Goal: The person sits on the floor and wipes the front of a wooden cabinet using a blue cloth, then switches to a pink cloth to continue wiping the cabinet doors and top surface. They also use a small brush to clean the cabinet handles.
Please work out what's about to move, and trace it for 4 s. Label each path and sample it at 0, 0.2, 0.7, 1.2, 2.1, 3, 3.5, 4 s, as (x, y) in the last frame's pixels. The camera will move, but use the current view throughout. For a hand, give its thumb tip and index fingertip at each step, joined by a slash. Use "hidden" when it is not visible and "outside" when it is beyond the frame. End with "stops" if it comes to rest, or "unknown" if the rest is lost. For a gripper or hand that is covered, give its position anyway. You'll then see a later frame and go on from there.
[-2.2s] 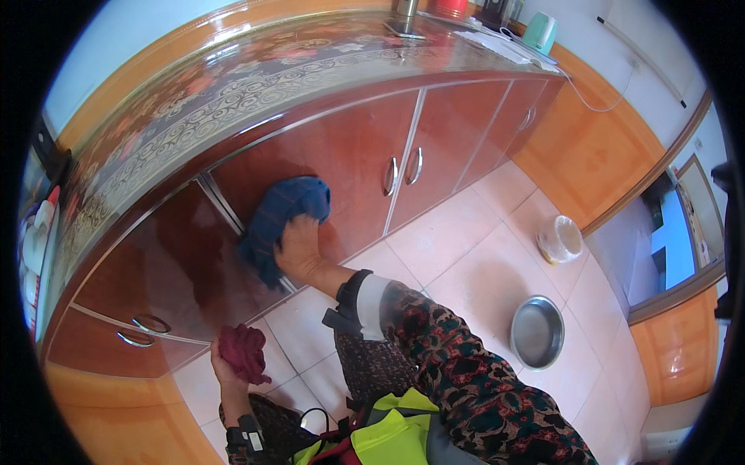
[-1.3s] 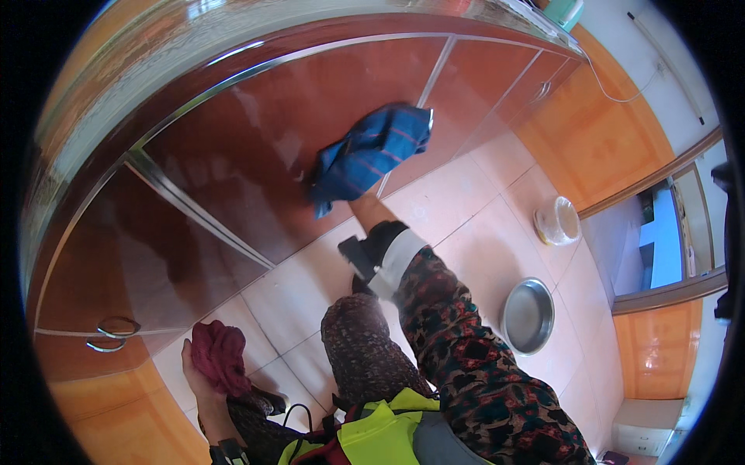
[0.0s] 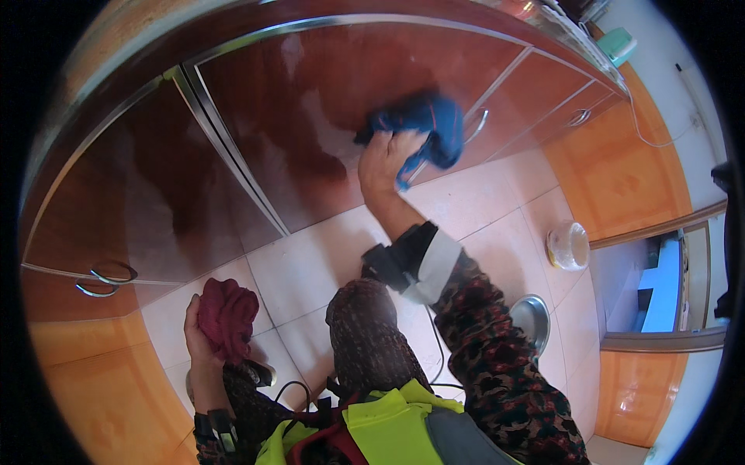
blue striped cloth: (425, 126) (364, 198) (366, 213) (280, 241) (252, 211) (244, 212) (186, 142) (284, 222)
pink knitted cloth: (228, 319) (227, 324) (227, 334) (232, 326) (212, 332) (186, 343) (175, 353) (171, 353)
left hand: (191, 293)/(222, 283) (191, 301)/(218, 290) (190, 316)/(222, 306) (194, 303)/(224, 294) (176, 310)/(198, 295) (150, 325)/(171, 310) (141, 341)/(157, 322) (138, 340)/(153, 325)
right hand: (387, 129)/(412, 117) (396, 165)/(386, 160) (390, 188)/(376, 180) (315, 209)/(299, 209) (271, 180)/(268, 179) (262, 205)/(265, 179) (190, 186)/(180, 156) (297, 241)/(278, 237)

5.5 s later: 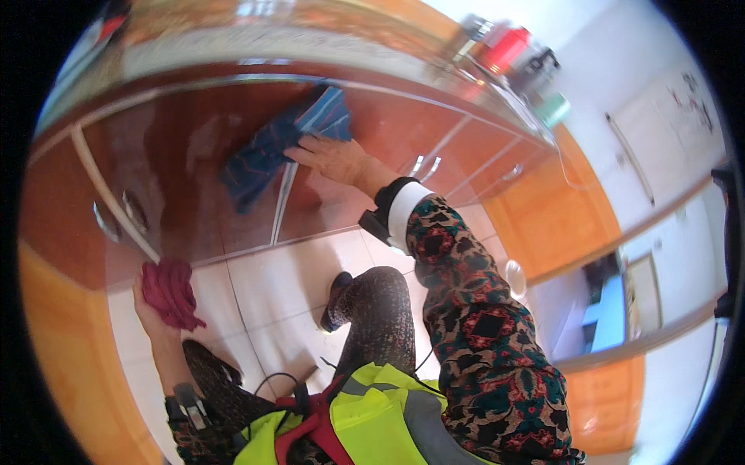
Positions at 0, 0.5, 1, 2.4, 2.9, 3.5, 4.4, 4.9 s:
blue striped cloth: (283, 142) (397, 204) (398, 91) (107, 113) (112, 111) (146, 97) hidden hidden
pink knitted cloth: (171, 293) (189, 285) (195, 284) (185, 282) (178, 282) (187, 275) (184, 278) (180, 281)
left hand: (138, 274)/(156, 261) (160, 259)/(180, 254) (168, 259)/(187, 258) (152, 258)/(178, 256) (147, 255)/(160, 254) (168, 261)/(163, 257) (160, 258)/(162, 256) (157, 257)/(159, 255)
right hand: (313, 167)/(294, 156) (420, 159)/(419, 148) (439, 52)/(441, 44) unknown

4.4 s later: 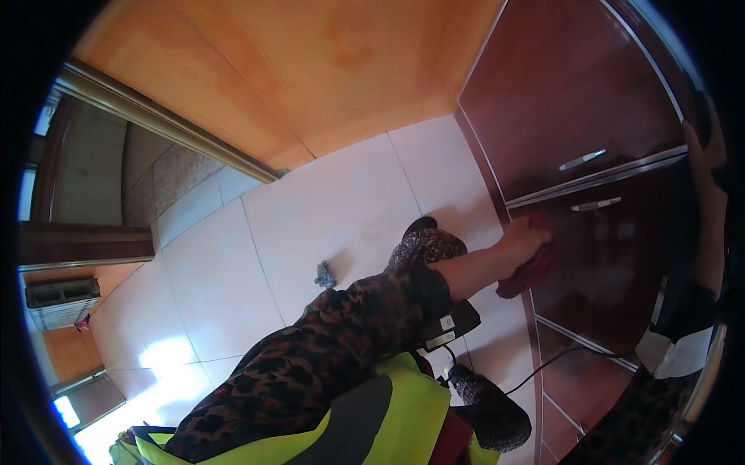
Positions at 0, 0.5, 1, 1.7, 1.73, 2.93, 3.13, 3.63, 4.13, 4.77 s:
blue striped cloth: hidden hidden (679, 224) (638, 320) (630, 319) (522, 395) (506, 410) (496, 437) (496, 439) (507, 392)
pink knitted cloth: (531, 263) (534, 267) (532, 273) (453, 280) (447, 286) (464, 321) (476, 324) (497, 354) (496, 379) (466, 374)
left hand: (549, 234)/(547, 231) (558, 240)/(554, 236) (551, 234)/(553, 241) (473, 236)/(477, 264) (468, 248)/(472, 273) (484, 313)/(491, 316) (498, 316)/(499, 321) (527, 348)/(506, 362) (524, 380)/(515, 383) (517, 372)/(494, 378)

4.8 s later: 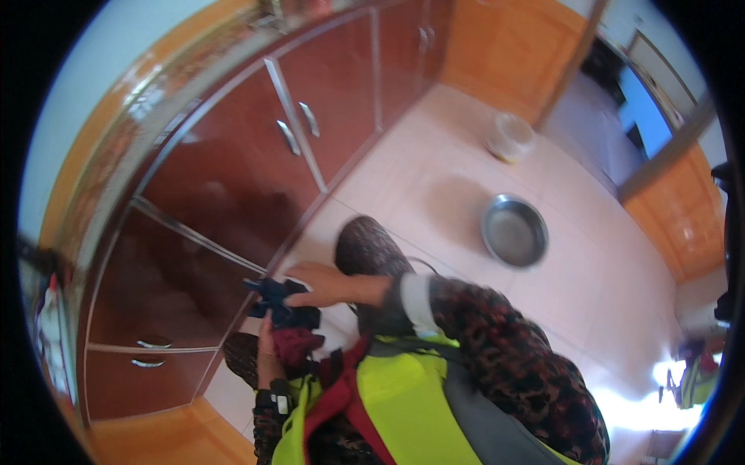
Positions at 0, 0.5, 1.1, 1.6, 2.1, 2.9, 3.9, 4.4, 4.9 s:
blue striped cloth: (283, 302) (228, 303) (250, 285) (251, 272) (298, 249) (298, 195) (307, 194) (281, 210) (283, 212)
pink knitted cloth: (296, 345) (244, 341) (257, 326) (262, 307) (329, 272) (336, 174) (381, 65) (374, 15) (344, 17)
small wooden stool: hidden hidden (354, 330) (370, 302) hidden hidden hidden hidden hidden
left hand: (263, 310)/(290, 310) (208, 318)/(227, 306) (235, 297)/(249, 295) (239, 284)/(253, 285) (299, 262)/(312, 253) (297, 206)/(308, 188) (289, 206)/(302, 192) (264, 230)/(272, 212) (267, 228)/(273, 212)
right hand: (293, 302)/(287, 278) (351, 304)/(346, 293) (372, 346)/(380, 346) (352, 305)/(357, 304) (374, 245)/(371, 242) (345, 170)/(324, 164) (379, 61)/(369, 55) (374, 12)/(378, 4) (353, 24)/(344, 11)

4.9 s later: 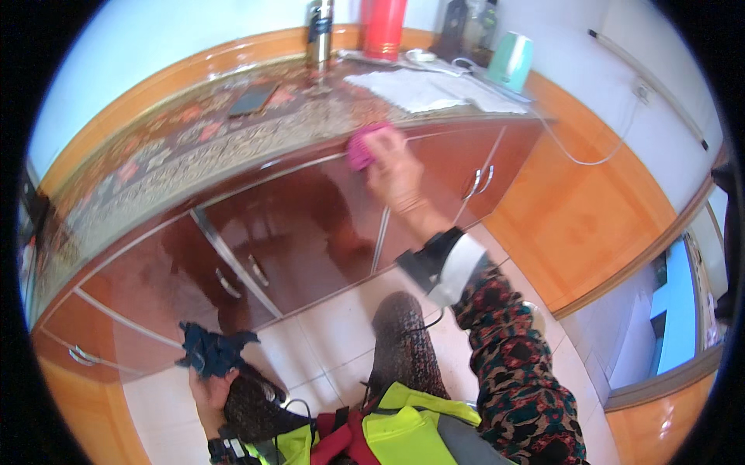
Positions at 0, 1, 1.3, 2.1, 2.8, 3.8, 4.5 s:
blue striped cloth: (214, 349) (211, 352) (216, 346) (219, 349) (223, 350) (233, 345) (237, 329)
pink knitted cloth: (367, 144) (412, 145) (261, 176) (315, 161) (115, 246) (320, 158) (470, 144)
left hand: (192, 359)/(207, 343) (192, 359)/(209, 344) (199, 352)/(215, 338) (207, 357)/(224, 341) (209, 362)/(226, 345) (208, 348)/(228, 339) (212, 329)/(228, 326)
right hand: (377, 160)/(369, 137) (413, 147)/(417, 125) (267, 191)/(246, 177) (321, 171)/(297, 143) (108, 266)/(102, 252) (316, 177)/(302, 158) (477, 148)/(490, 130)

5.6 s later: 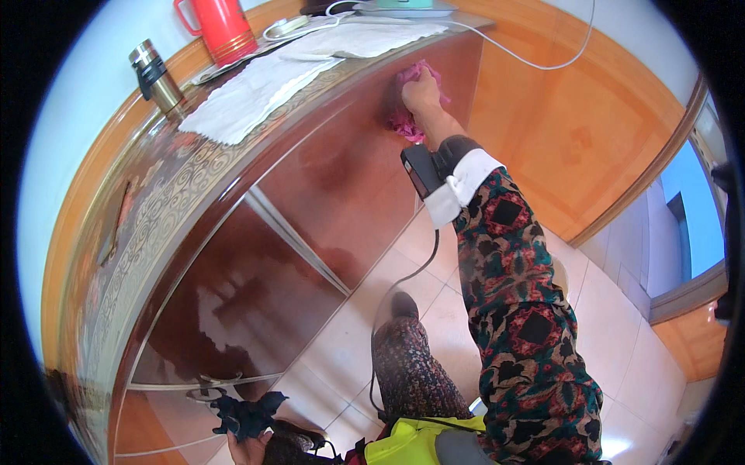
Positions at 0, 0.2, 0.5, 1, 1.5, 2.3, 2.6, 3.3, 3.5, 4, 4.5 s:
blue striped cloth: (247, 414) (248, 415) (250, 417) (240, 442) (240, 439) (243, 449) (238, 455) (243, 447) stops
pink knitted cloth: (413, 99) (383, 106) (268, 228) (305, 203) (193, 343) (276, 231) (295, 221) (288, 213) (295, 209) (303, 189) (273, 223)
left hand: (225, 424)/(241, 413) (231, 427)/(243, 413) (232, 429)/(245, 413) (225, 454)/(234, 438) (226, 449)/(235, 434) (224, 462)/(233, 445) outside/(230, 450) (224, 460)/(233, 444) stops
right hand: (408, 82)/(412, 74) (360, 118)/(374, 89) (260, 266)/(241, 229) (281, 194)/(303, 163) (195, 364)/(174, 357) (263, 244)/(264, 215) (286, 223)/(293, 192) (282, 217)/(282, 198) (280, 219)/(280, 202) (278, 209)/(280, 200) (277, 188)/(283, 173)

